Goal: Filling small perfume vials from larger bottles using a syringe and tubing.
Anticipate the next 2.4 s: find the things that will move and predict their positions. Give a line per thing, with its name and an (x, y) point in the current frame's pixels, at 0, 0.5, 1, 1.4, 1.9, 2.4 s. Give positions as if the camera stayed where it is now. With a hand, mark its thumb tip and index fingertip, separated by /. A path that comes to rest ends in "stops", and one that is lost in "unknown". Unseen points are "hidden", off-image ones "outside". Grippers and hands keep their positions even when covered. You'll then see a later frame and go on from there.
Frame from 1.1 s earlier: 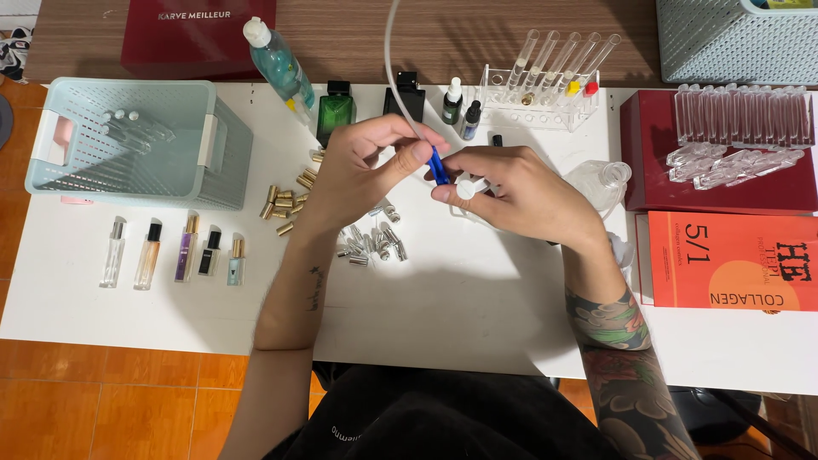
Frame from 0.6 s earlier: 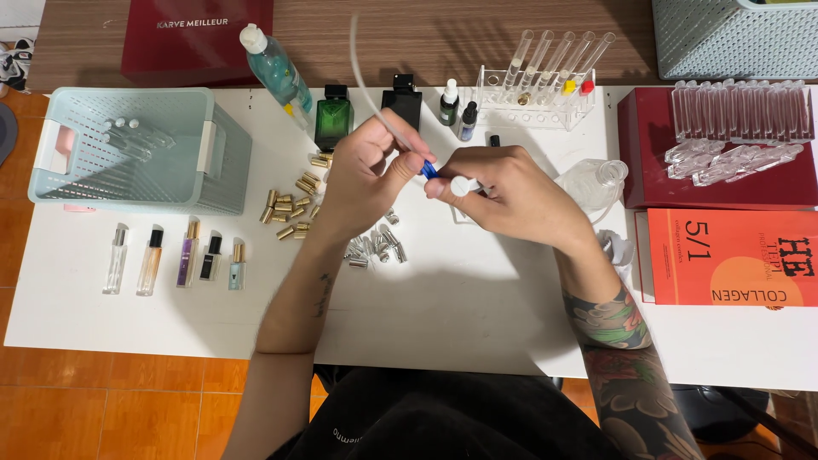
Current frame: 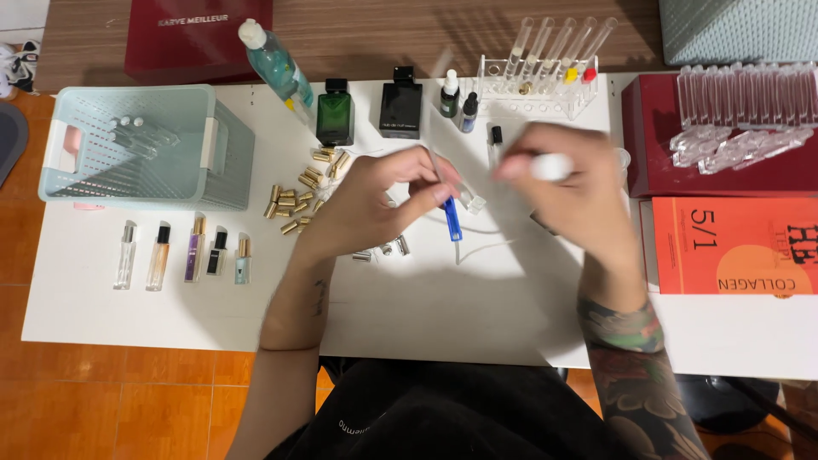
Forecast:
clear tubing with blue roller clamp: (451, 217) (430, 217) (434, 194) stops
clear syringe with white plunger: (550, 167) (759, 153) (730, 130) (689, 134) (686, 136) (686, 127)
left hand: (444, 188)/(446, 178) (445, 198)/(444, 180) (437, 175)/(439, 152) (364, 136)/(371, 130) (480, 239)/(490, 191) (470, 232)/(475, 210)
right hand: (502, 168)/(507, 171) outside/(744, 182) outside/(760, 170) (772, 87)/(712, 151) (716, 106)/(710, 154) (731, 93)/(691, 148)

